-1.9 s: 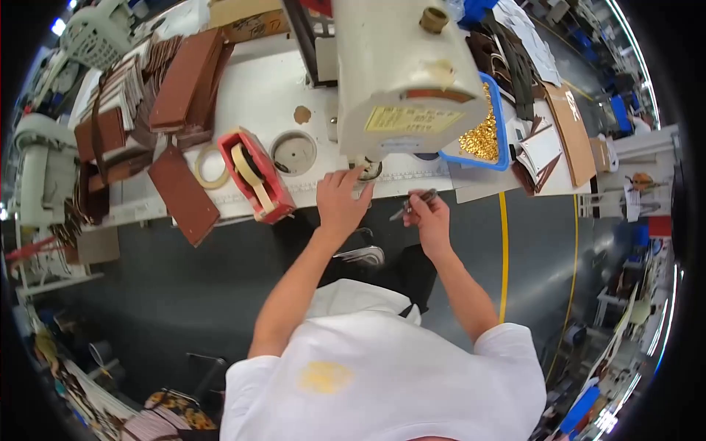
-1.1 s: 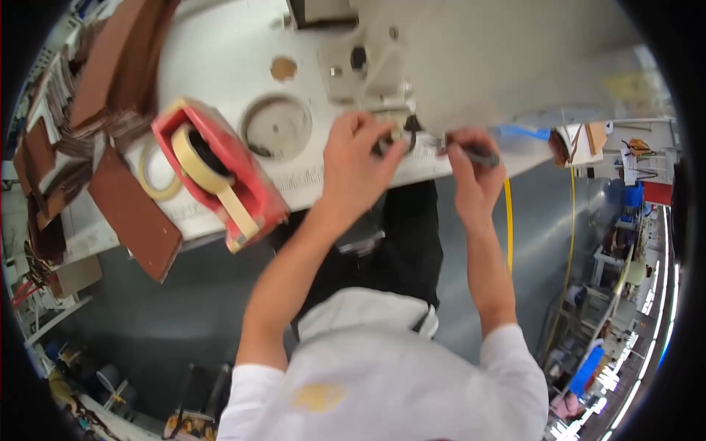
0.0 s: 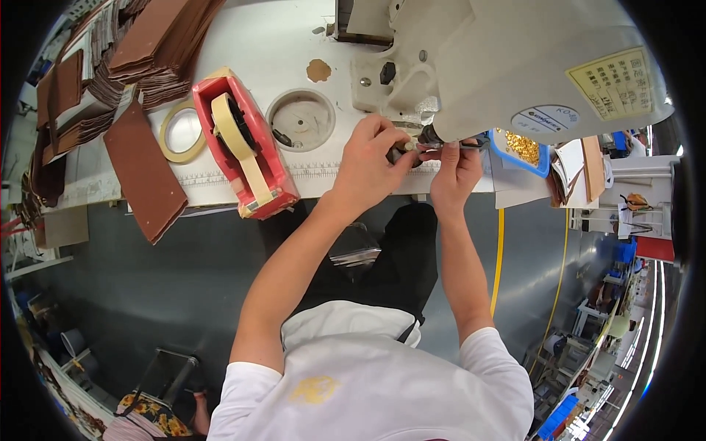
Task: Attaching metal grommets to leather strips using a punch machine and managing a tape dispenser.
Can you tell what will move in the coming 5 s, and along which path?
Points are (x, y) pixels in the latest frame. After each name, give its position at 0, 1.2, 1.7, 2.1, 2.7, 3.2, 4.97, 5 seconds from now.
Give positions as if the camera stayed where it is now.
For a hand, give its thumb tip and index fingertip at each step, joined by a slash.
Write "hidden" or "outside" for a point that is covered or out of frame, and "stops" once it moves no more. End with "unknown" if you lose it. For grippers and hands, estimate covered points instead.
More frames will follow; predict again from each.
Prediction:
left hand: (411, 155)/(407, 139) (406, 154)/(401, 140) (398, 154)/(394, 141) (378, 147)/(373, 136) (362, 149)/(356, 140) (361, 168)/(364, 149) (370, 159)/(375, 143) (370, 159)/(374, 143)
right hand: (451, 138)/(443, 129) (443, 138)/(437, 132) (453, 142)/(443, 134) (455, 135)/(442, 126) (454, 141)/(442, 132) (449, 152)/(440, 144) (442, 151)/(431, 144) (442, 152)/(431, 144)

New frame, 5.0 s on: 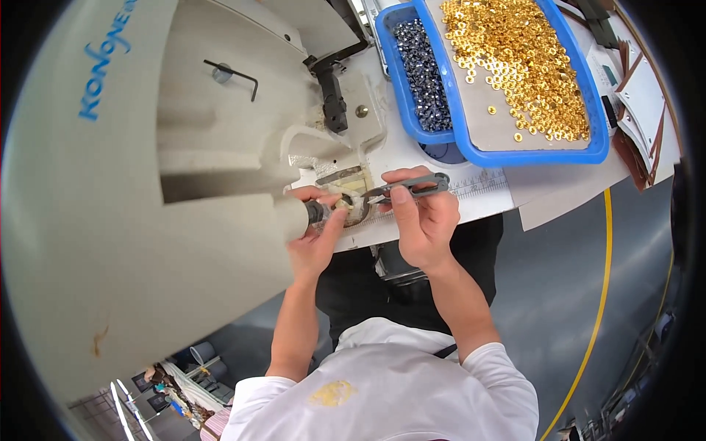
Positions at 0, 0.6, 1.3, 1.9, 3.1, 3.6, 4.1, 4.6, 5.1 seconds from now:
gray metal thread snips: (407, 186) (409, 191) (414, 172) (387, 166) (381, 186) (380, 186) (380, 187) (381, 186) (399, 180)
left hand: (339, 210)/(334, 196) (345, 218)/(335, 198) (356, 208)/(343, 194) (365, 199)/(351, 187) stops
right hand: (396, 190)/(388, 179) (395, 191)/(390, 184) (401, 172)/(392, 161) (363, 169)/(366, 160) (375, 166)/(373, 155) (373, 165)/(373, 154) (376, 170)/(380, 157) (377, 172)/(378, 165) (396, 155)/(384, 155)

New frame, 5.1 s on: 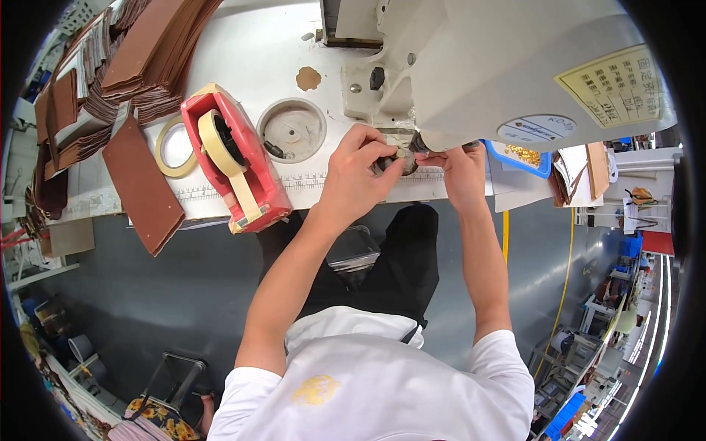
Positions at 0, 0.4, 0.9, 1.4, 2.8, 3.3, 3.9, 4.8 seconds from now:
gray metal thread snips: (432, 153) (439, 152) (439, 152) (425, 153) hidden hidden hidden (449, 133)
right hand: (440, 134)/(426, 132) (442, 137)/(429, 134) (432, 138)/(422, 136) (425, 140)/(420, 136) (422, 135)/(417, 132) (431, 136)/(429, 128) stops

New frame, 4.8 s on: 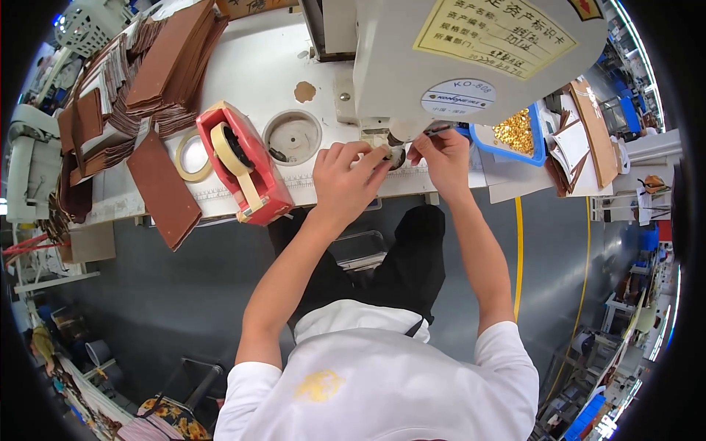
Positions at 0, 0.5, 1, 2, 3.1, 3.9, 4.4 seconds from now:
gray metal thread snips: (434, 130) (433, 144) (429, 151) stops
right hand: (413, 134)/(411, 129) (408, 148)/(413, 142) (409, 152)/(415, 151) (406, 152)/(407, 143) stops

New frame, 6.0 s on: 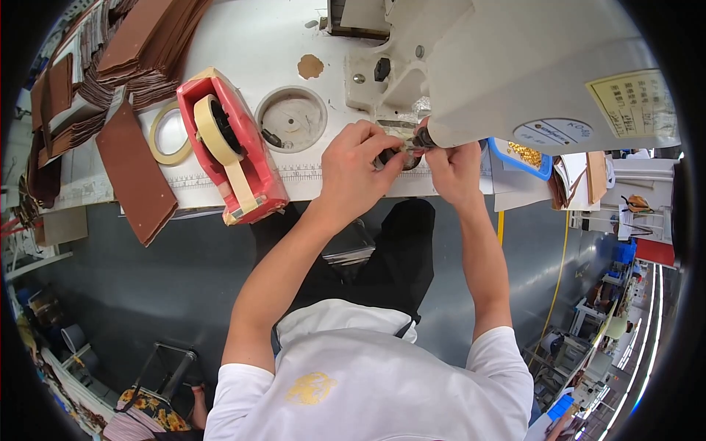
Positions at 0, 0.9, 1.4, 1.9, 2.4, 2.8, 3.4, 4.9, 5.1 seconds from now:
right hand: (433, 144)/(419, 132) (432, 143)/(419, 134) (432, 140)/(420, 133) (435, 142)/(421, 133) (433, 143)/(420, 132) (433, 144)/(424, 134) (426, 139)/(421, 129) (430, 129)/(424, 123) (431, 126)/(425, 120)

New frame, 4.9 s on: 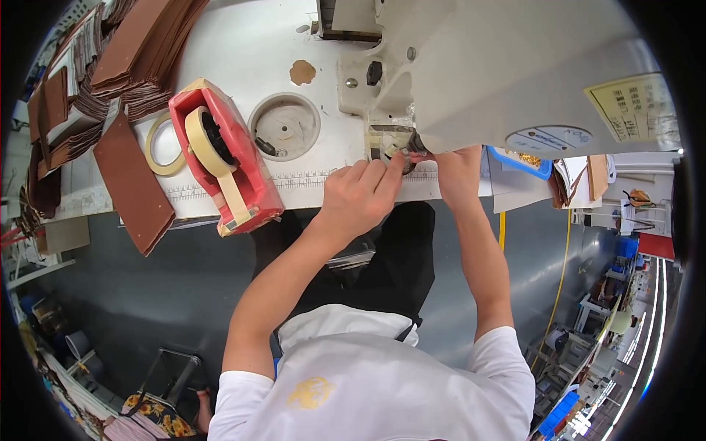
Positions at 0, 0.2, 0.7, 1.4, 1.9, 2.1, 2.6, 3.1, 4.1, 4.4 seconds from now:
gray metal thread snips: hidden hidden hidden hidden hidden hidden hidden (406, 143) (402, 142) (420, 150)
left hand: (388, 171)/(398, 154) (388, 170)/(398, 153) (390, 169)/(398, 154) (388, 169)/(399, 155) (389, 170)/(398, 157) (390, 173)/(398, 157) (389, 174)/(398, 156) (389, 170)/(399, 157) (382, 153)/(389, 134) (391, 162)/(394, 142)
right hand: (426, 132)/(419, 126) (426, 128)/(420, 122) (421, 126)/(419, 121) (420, 125)/(418, 124) (419, 125)/(418, 125) (419, 122)/(419, 121) (417, 128)/(413, 118) (409, 121)/(413, 122) (422, 125)/(414, 116) (432, 127)/(423, 121)

